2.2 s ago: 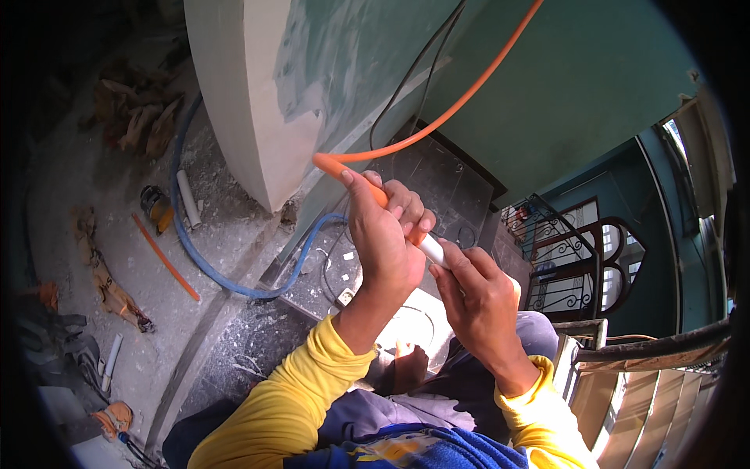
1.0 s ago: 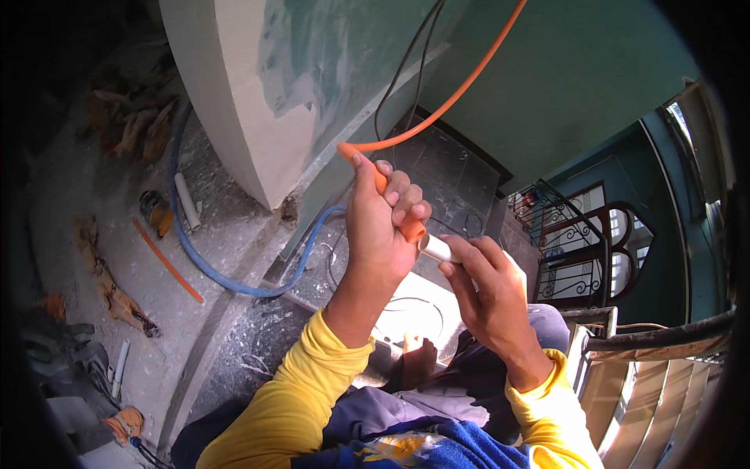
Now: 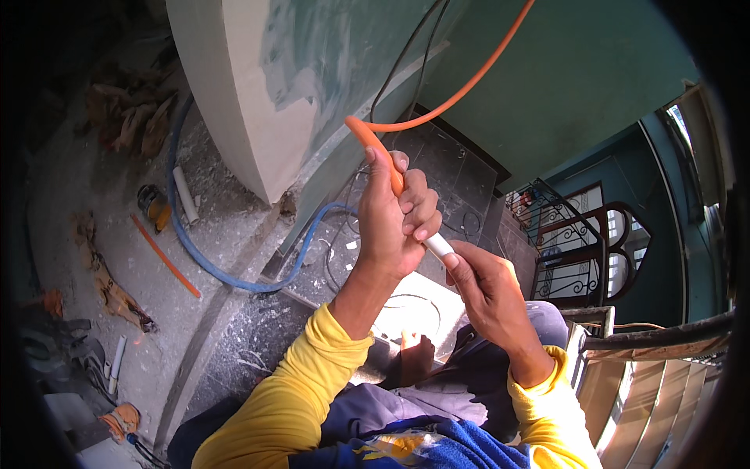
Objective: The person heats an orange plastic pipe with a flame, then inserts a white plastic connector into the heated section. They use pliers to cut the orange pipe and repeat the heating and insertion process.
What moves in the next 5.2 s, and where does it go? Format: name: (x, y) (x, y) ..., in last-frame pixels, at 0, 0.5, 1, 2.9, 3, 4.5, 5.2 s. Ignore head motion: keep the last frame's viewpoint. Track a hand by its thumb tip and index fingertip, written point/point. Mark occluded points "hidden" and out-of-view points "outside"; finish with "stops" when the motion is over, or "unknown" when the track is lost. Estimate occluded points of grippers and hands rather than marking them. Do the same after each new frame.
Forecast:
long orange plastic pipe: (384, 128) (372, 142) (371, 143) (286, 241) (276, 242) (241, 252) (253, 279)
short white plastic connector pipe: (443, 249) (439, 243) (438, 243) (204, 260) (196, 261) (179, 275) (195, 305)
left hand: (364, 149)/(401, 167) (353, 159)/(388, 172) (355, 154)/(392, 166) (185, 336)/(224, 330) (203, 333)/(243, 331) (195, 319)/(212, 307) (171, 324)/(177, 305)
right hand: (447, 261)/(444, 255) (444, 258)/(446, 239) (441, 259)/(443, 249) (203, 276)/(196, 263) (191, 273)/(186, 261) (179, 287)/(179, 277) (189, 320)/(196, 310)

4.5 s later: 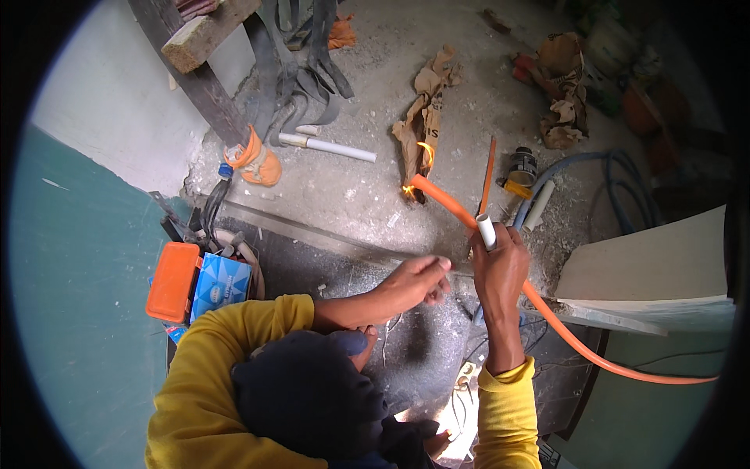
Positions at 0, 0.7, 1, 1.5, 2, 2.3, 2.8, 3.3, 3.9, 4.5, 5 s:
long orange plastic pipe: (543, 307) (524, 326) (516, 329) (514, 325) (521, 325) (523, 329) (524, 330) (514, 324) (508, 320) (509, 331) (514, 316)
short white plastic connector pipe: (489, 234) (466, 261) (459, 283) (453, 284) (461, 269) (461, 271) (465, 268) (451, 276) (457, 267) (462, 267) (451, 262)
left hand: (448, 261)/(455, 271) (433, 234)/(447, 232) (431, 241)/(438, 242) (420, 243)/(426, 244) (435, 237)/(446, 237) (440, 233)/(451, 235) (444, 229)/(455, 233) (429, 239)/(440, 241) (422, 250)/(436, 233) (429, 248)/(438, 240) (426, 230)/(441, 230)
right hand: (477, 236)/(485, 233) (449, 257)/(455, 259) (443, 277)/(453, 263) (440, 280)/(443, 270) (455, 269)/(460, 262) (458, 268)/(464, 261) (461, 266)/(468, 256) (445, 273)/(451, 260) (436, 264)/(437, 255) (439, 263)/(437, 254) (444, 261)/(452, 253)

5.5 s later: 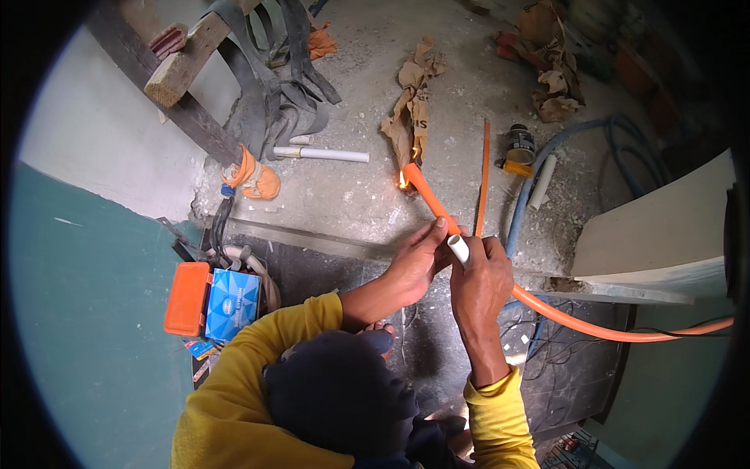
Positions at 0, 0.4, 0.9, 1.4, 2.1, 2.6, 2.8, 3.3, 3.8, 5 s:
short white plastic connector pipe: (461, 250) (456, 255) (453, 257) (453, 257) (462, 252) (485, 246) (478, 248) (458, 258) (450, 259) (476, 232)
left hand: (440, 220)/(454, 220) (434, 225)/(453, 224) (428, 228)/(442, 227) (428, 225)/(440, 222) (430, 223)/(434, 215) (444, 218)/(450, 208) (441, 219)/(450, 209) (436, 220)/(450, 219) (427, 220)/(441, 218) (438, 210)/(446, 200)
right hand: (461, 253)/(467, 242) (456, 252)/(464, 246) (449, 256)/(456, 246) (446, 254)/(450, 246) (448, 246)/(458, 244) (460, 238)/(461, 242) (462, 247)/(466, 240) (462, 250)/(463, 235) (454, 252)/(454, 236) (452, 221)/(448, 231)

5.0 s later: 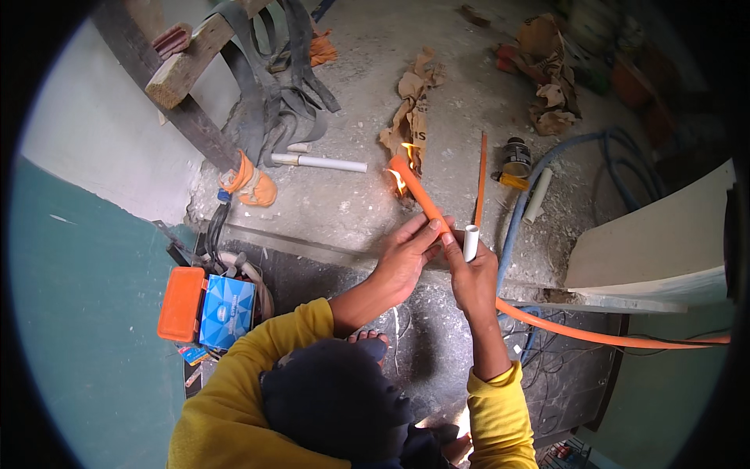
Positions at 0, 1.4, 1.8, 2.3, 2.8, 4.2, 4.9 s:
long orange plastic pipe: (521, 315) (525, 302) (523, 308) (516, 315) (525, 304) (521, 298) (614, 367)
short white plastic connector pipe: (471, 244) (446, 262) (454, 266) (462, 250) (454, 255) (446, 252) (644, 376)
left hand: (434, 221)/(442, 212) (430, 223)/(449, 218) (425, 230)/(442, 222) (420, 227)/(430, 220) (426, 224)/(438, 216) (414, 219)/(429, 215) (574, 311)/(587, 285)
right hand: (448, 233)/(444, 243) (451, 259)/(453, 242) (444, 258)/(451, 248) (437, 245)/(435, 251) (442, 254)/(452, 245) (435, 254)/(443, 240) (629, 389)/(649, 369)

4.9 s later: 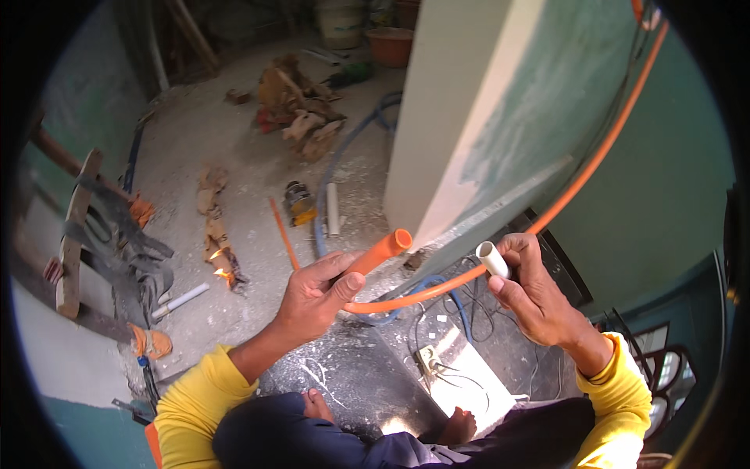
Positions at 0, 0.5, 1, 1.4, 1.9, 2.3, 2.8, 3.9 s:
long orange plastic pipe: (457, 281) (558, 244) (551, 262) (548, 264) (547, 256) (549, 256) (571, 279) (558, 282)
short white plastic connector pipe: (496, 263) (564, 305) (561, 304) (567, 299) (577, 299) (581, 301) (565, 300) (577, 301)
left hand: (359, 280)/(370, 251) (482, 300)/(498, 272) (487, 315)/(495, 293) (486, 317)/(492, 296) (485, 323)/(490, 300) (487, 324)/(491, 302) (489, 317)/(488, 297) (479, 326)/(483, 308)
right hand: (487, 285)/(498, 253) (560, 321)/(569, 294) (558, 315)/(559, 300) (562, 309)/(557, 307) (560, 312)/(556, 319) (560, 316)/(554, 321) (562, 313)/(556, 302) (558, 318)/(551, 327)

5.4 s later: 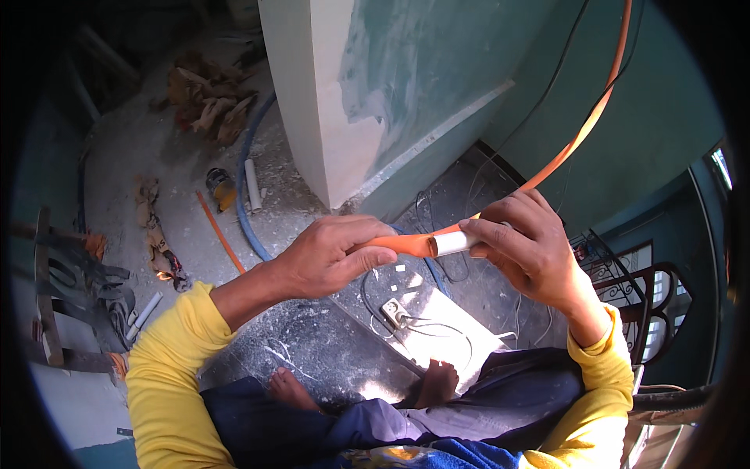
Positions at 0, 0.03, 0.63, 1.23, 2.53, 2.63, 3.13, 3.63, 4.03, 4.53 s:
long orange plastic pipe: (530, 184) (529, 182) (437, 163) (406, 188) (398, 192) (386, 181) (380, 177) (406, 198) (417, 196) (392, 182)
short white plastic connector pipe: (475, 237) (474, 236) (464, 240) (459, 255) (468, 242) (474, 245) (494, 256) (469, 240) (477, 237) (471, 242)
left hand: (393, 261)/(393, 244) (394, 261)/(393, 244) (397, 257)/(407, 228) (414, 279)/(408, 265) (369, 300)/(370, 276) (371, 300)/(370, 275) (377, 297)/(375, 276) stops
right hand: (473, 261)/(468, 228) (473, 260)/(468, 228) (472, 248)/(464, 229) (469, 260)/(459, 250) (455, 271)/(440, 276) (451, 275)/(436, 283) (459, 289)/(440, 293) (454, 276)/(431, 265) (452, 273)/(435, 272) (452, 270)/(427, 256)

